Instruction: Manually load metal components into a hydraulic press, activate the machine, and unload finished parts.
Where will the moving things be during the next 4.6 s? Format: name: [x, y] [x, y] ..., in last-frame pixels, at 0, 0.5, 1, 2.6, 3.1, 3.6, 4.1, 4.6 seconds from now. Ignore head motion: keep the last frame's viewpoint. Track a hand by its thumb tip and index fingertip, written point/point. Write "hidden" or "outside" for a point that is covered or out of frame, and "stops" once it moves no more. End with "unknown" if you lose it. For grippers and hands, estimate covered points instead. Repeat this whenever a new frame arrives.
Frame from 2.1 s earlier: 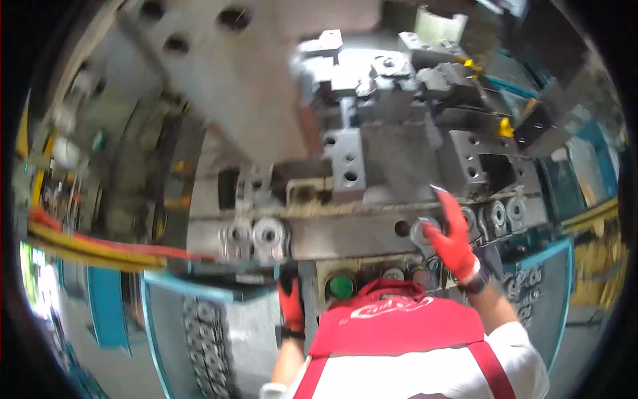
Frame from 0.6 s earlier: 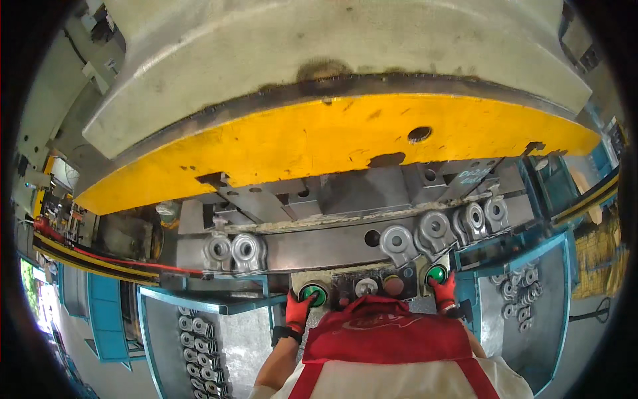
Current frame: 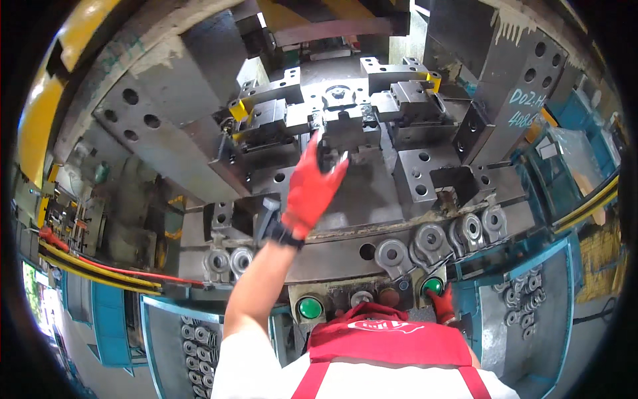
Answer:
stamped steel ring bracket: [339, 95] [340, 94] [318, 152] [237, 263] stops
stamped steel ring bracket: [392, 256] [392, 256] [390, 255] hidden hidden [337, 95] stops
left hand: [346, 163]/[320, 134] [359, 100]/[323, 85] [342, 180]/[297, 141] [232, 288]/[210, 282] [237, 295]/[219, 292] [291, 308]/[281, 301] [316, 308]/[291, 300] [313, 308]/[288, 300]
right hand: [425, 293]/[449, 282] [424, 300]/[449, 290] [394, 272]/[408, 249] [331, 110]/[359, 81] [331, 109]/[346, 95] [405, 256]/[419, 231] [436, 286]/[453, 275] [427, 291]/[450, 279]

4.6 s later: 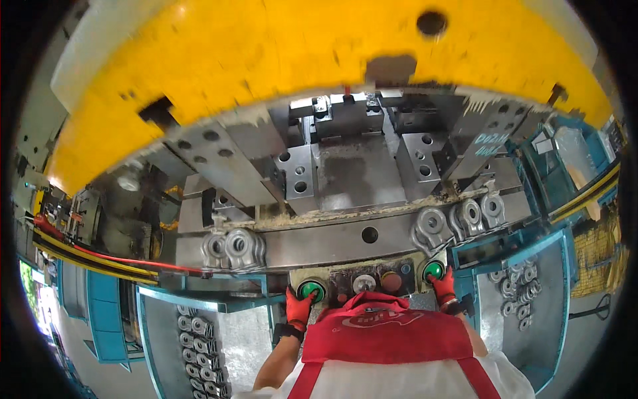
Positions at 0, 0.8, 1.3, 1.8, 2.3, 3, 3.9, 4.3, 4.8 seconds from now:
stamped steel ring bracket: [343, 80] [343, 80] [345, 80] [341, 74] [310, 257] [288, 246] stops
stamped steel ring bracket: [431, 223] [431, 223] [431, 223] [431, 223] [432, 223] [393, 173] [341, 84] stops
left hand: [314, 293]/[288, 286] [329, 247]/[313, 228] [365, 89]/[330, 72] [356, 94]/[316, 66] [325, 272]/[286, 245] [305, 259]/[273, 243] [289, 273]/[267, 262] [276, 286]/[256, 279] [313, 299]/[295, 290]
right hand: [427, 278]/[449, 266] [426, 279]/[449, 268] [422, 287]/[446, 275] [439, 256]/[457, 241] [428, 242]/[445, 210] [393, 203]/[408, 153] [325, 95]/[345, 84] [323, 160]/[343, 124] [430, 277]/[452, 267]

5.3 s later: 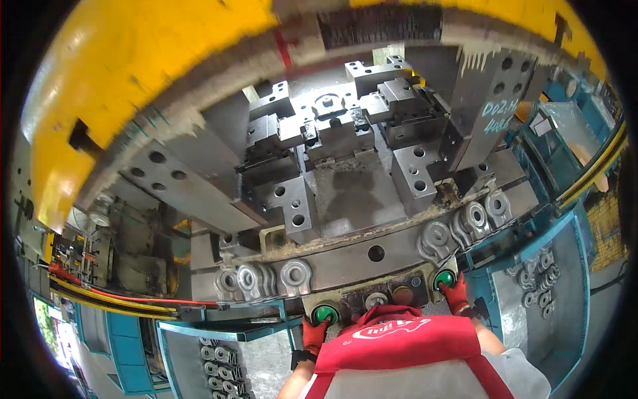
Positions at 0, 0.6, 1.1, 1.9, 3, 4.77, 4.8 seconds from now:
stamped steel ring bracket: [328, 103] [328, 103] [328, 103] [320, 103] [293, 271] stops
left hand: [324, 321]/[304, 317] [327, 320]/[303, 317] [337, 268]/[323, 247] [325, 101]/[307, 94] [312, 282]/[276, 266] [295, 308]/[277, 301] [297, 307]/[280, 301]
right hand: [438, 287]/[461, 272] [439, 286]/[462, 270] [439, 285]/[461, 271] [438, 293]/[458, 280] [431, 246]/[450, 218] [320, 118]/[337, 101] [323, 117]/[338, 102]

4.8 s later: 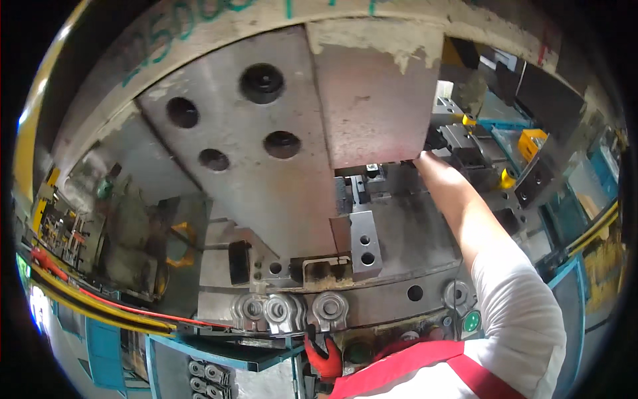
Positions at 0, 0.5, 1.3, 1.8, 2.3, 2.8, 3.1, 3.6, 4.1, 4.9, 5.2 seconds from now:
left hand: [326, 342]/[307, 334] [319, 360]/[299, 356] [355, 351]/[326, 343] [359, 349]/[329, 343] [364, 344]/[338, 341] [264, 321]/[243, 318] [243, 270]/[216, 266] [255, 256]/[230, 257] [236, 265]/[218, 265] [380, 319]/[377, 307] [397, 326]/[393, 313]
right hand: [373, 148]/[388, 135] [370, 158]/[391, 141] [461, 320]/[478, 308] [465, 315]/[481, 300] [457, 306]/[473, 294] [461, 306]/[475, 294] [465, 308]/[478, 297] [470, 307]/[483, 296] [473, 315]/[484, 304] [467, 294]/[463, 300] [465, 296]/[462, 303]

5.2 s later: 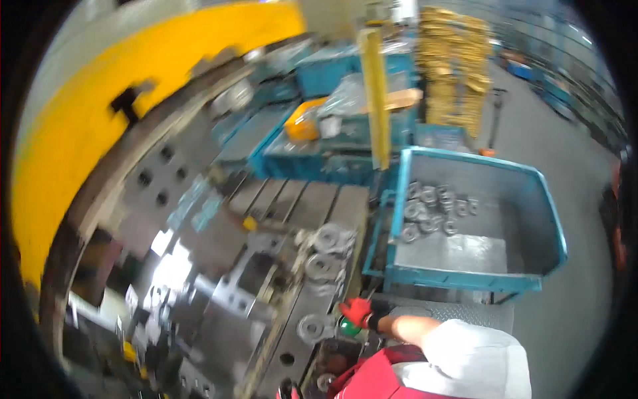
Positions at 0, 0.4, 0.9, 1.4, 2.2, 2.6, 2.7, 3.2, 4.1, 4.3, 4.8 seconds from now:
stamped steel ring bracket: [155, 299] [155, 299] [164, 289] [162, 311] outside stops
stamped steel ring bracket: [313, 328] [313, 328] [313, 328] [313, 328] [309, 325] [219, 322] [191, 310] [179, 300] [162, 285] stops
left hand: [294, 390]/[287, 383] [212, 328]/[191, 321] [174, 282]/[153, 286] [186, 315]/[149, 312] outside outside outside outside outside outside outside
right hand: [340, 306]/[349, 307] [354, 298]/[358, 294] [354, 305]/[357, 302] [336, 319]/[332, 299] [324, 342]/[301, 311] [234, 343]/[211, 303] [204, 330]/[190, 290] [171, 293]/[172, 274] [333, 307]/[328, 287] [367, 301]/[366, 281] [367, 313]/[367, 286]

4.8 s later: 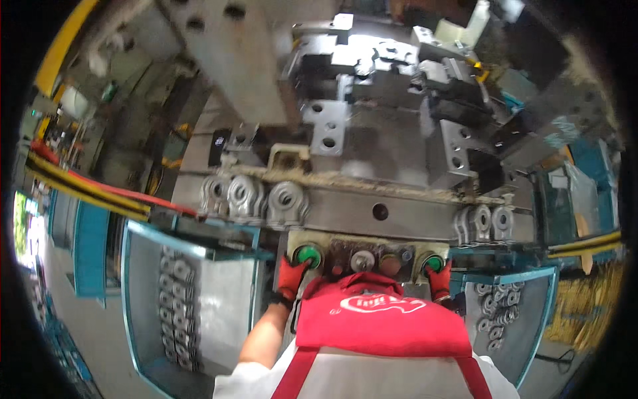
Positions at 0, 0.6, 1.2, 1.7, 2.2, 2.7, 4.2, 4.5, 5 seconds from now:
stamped steel ring bracket: [393, 51] [393, 51] [393, 51] [387, 51] [375, 97] [284, 204] [293, 197] [304, 216] [256, 286]
left hand: [309, 261]/[287, 251] [306, 261]/[287, 251] [393, 116]/[371, 79] [399, 67]/[379, 44] [387, 133]/[347, 80] [301, 225]/[258, 197] [285, 207]/[287, 203] [288, 231]/[290, 223] [248, 299]/[254, 289]
right hand: [425, 268]/[448, 260] [421, 268]/[448, 259] [418, 271]/[444, 263] [425, 273]/[441, 266] [467, 228]/[489, 221] [470, 222]/[488, 215] [398, 221]/[399, 215] [391, 236]/[391, 228] [349, 259]/[348, 248]

